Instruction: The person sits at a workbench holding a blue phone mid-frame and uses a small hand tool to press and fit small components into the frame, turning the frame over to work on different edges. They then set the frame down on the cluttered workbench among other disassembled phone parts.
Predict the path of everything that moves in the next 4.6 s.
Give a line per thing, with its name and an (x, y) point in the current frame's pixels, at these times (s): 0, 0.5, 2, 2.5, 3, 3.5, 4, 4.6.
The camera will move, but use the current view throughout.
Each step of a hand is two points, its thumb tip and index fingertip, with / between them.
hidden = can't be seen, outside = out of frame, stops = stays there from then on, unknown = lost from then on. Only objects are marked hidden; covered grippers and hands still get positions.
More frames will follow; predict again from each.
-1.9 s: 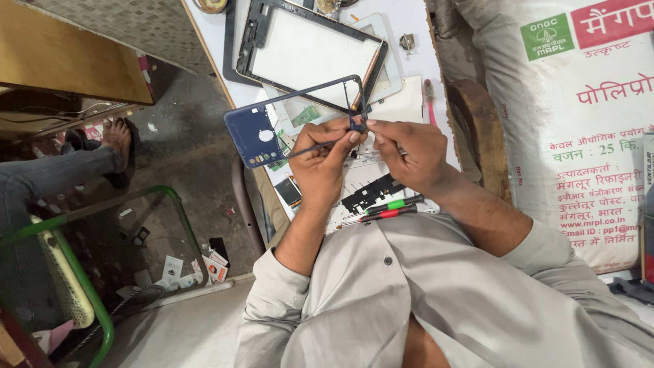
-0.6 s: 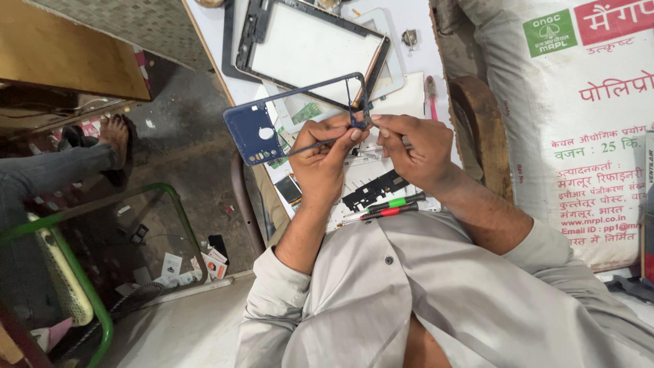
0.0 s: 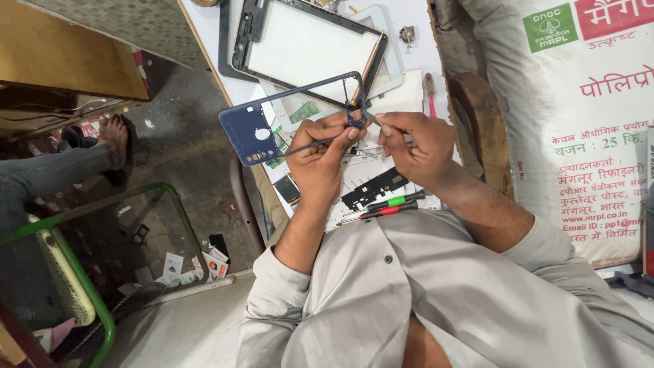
blue phone mid-frame: (293, 119) (293, 119) (295, 116) (299, 119) (311, 111) (322, 82) (317, 79) (313, 70)
small thin metal tool: (381, 125) (381, 127) (384, 131) (382, 136) (391, 130) (385, 107) stops
left hand: (351, 131)/(338, 133) (350, 132)/(337, 133) (349, 131)/(338, 133) (355, 134)/(342, 134) (356, 126)/(347, 129) (363, 96)/(356, 99) (360, 94)/(351, 93) (358, 89)/(354, 86)
right hand: (385, 124)/(382, 117) (381, 126)/(377, 118) (381, 130)/(377, 121) (377, 136)/(373, 128) (386, 127)/(383, 119) (388, 111)/(384, 101) (382, 111)/(378, 98) (378, 110)/(378, 91)

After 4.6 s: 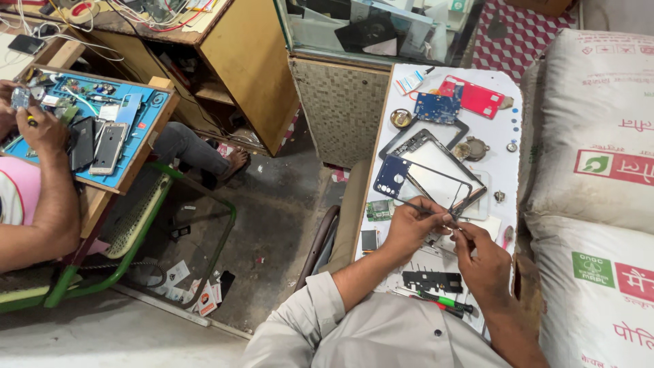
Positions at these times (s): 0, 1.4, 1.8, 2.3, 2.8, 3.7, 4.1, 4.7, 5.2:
blue phone mid-frame: (422, 189) (414, 207) (410, 209) (408, 208) (413, 210) stops
left hand: (445, 215)/(442, 213) (447, 232)/(442, 228) (443, 235)/(437, 231) (441, 233)/(432, 229) (445, 234)/(437, 232) stops
right hand: (454, 233)/(460, 220) (454, 238)/(458, 231) (460, 235)/(466, 234) (455, 238)/(459, 236) (451, 240)/(458, 235) (458, 238)/(461, 235) stops

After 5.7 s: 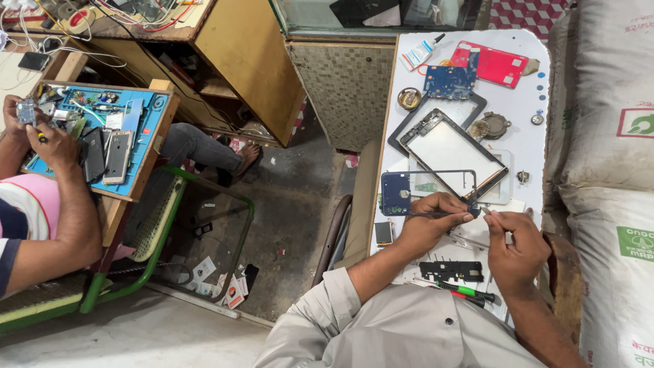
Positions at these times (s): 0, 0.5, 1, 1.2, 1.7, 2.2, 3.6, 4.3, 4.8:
blue phone mid-frame: (429, 193) (431, 193) (431, 193) (432, 193) (432, 192) (432, 194) (408, 197) (407, 204) (406, 196)
small thin metal tool: (492, 216) (492, 217) (492, 217) (489, 219) (486, 220) (488, 221) (476, 228) stops
left hand: (466, 218)/(457, 217) (466, 217)/(458, 215) (466, 216)/(458, 215) (466, 217)/(458, 217) (467, 217)/(459, 217) (466, 217)/(458, 217) (447, 228)/(437, 223) (446, 229)/(438, 226) (446, 223)/(435, 219)
right hand: (488, 216)/(495, 218) (487, 216)/(496, 218) (487, 217)/(494, 219) (482, 220)/(489, 222) (481, 219)/(490, 220) (487, 219)/(490, 221) (466, 227)/(478, 227) (475, 223)/(487, 224) (470, 226)/(486, 225)

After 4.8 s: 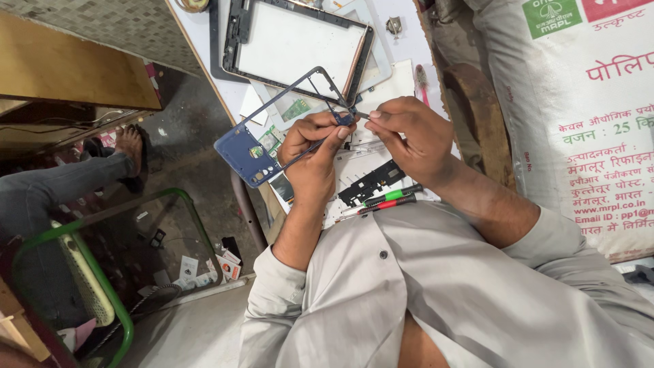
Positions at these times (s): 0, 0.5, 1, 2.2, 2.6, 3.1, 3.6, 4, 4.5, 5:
small thin metal tool: (372, 119) (366, 126) (365, 126) (375, 109) (370, 135) (362, 134) (364, 131) (363, 136) stops
left hand: (344, 129)/(331, 133) (347, 132)/(334, 135) (345, 131)/(331, 134) (353, 136)/(341, 137) stops
right hand: (368, 123)/(380, 116) (366, 127)/(369, 122) (367, 129)/(370, 122) (377, 115)/(383, 107) (366, 134)/(369, 132) (360, 139)/(360, 131) (360, 135)/(361, 130) (359, 142)/(362, 137) stops

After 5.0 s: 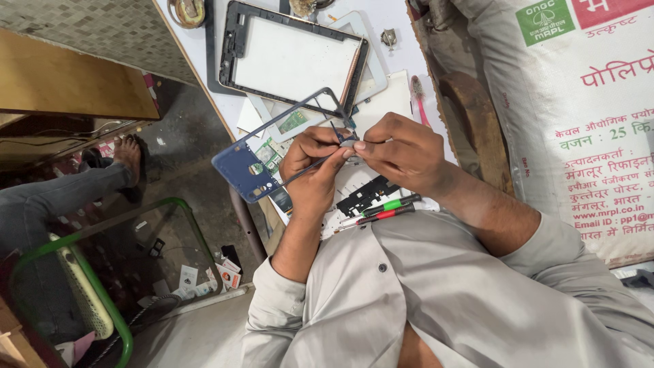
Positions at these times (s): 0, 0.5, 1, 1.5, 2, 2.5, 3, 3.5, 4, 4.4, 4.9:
blue phone mid-frame: (284, 145) (295, 140) (321, 116) (307, 120) (302, 125) (291, 134) (287, 132) (284, 129) (284, 124) (286, 127) (327, 103)
small thin metal tool: (359, 146) (367, 140) (384, 116) (377, 113) (373, 129) (371, 127) (372, 136) (370, 136) (367, 137) (371, 139) (389, 97)
left hand: (348, 148)/(331, 153) (356, 144)/(342, 148) (366, 124)/(364, 129) (359, 123)/(347, 123) (353, 128)/(344, 134) (351, 138)/(340, 141) (347, 141)/(338, 143) (344, 142)/(336, 142) (342, 142)/(334, 142) (347, 143)/(336, 144) (367, 114)/(367, 104)
right hand: (355, 150)/(357, 145) (364, 144)/(366, 138) (382, 120)/(388, 112) (375, 116)/(379, 112) (369, 124)/(371, 124) (368, 125)/(374, 128) (367, 131)/(373, 136) (364, 135)/(373, 138) (362, 139)/(370, 141) (367, 138)/(375, 140) (387, 107)/(396, 79)

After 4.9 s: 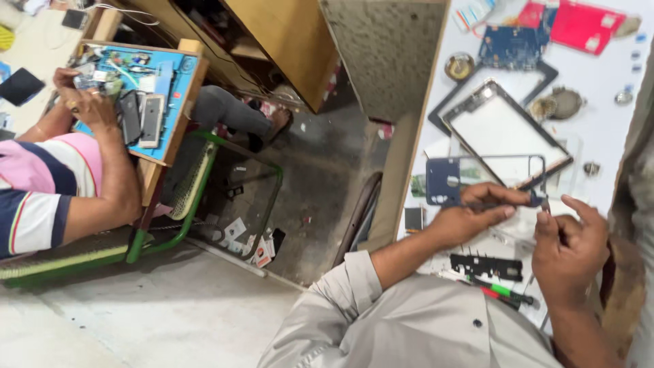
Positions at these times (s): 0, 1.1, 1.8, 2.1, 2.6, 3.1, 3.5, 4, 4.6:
small thin metal tool: (547, 211) (536, 212) (536, 215) (536, 217) (534, 219) stops
left hand: (512, 211)/(517, 204) (510, 204)/(498, 202) (511, 209)/(491, 204) (511, 212)/(494, 206) (511, 213)/(495, 207) (511, 213)/(493, 207) (511, 214)/(494, 209) (513, 217)/(496, 211) (511, 215)/(488, 209)
right hand: (540, 216)/(563, 202) (536, 212)/(545, 190) (537, 214)/(545, 193) (538, 215)/(546, 194) (534, 215)/(540, 196) (539, 214)/(544, 195) (533, 217)/(539, 198) (537, 219)/(561, 201) (537, 220)/(540, 212)

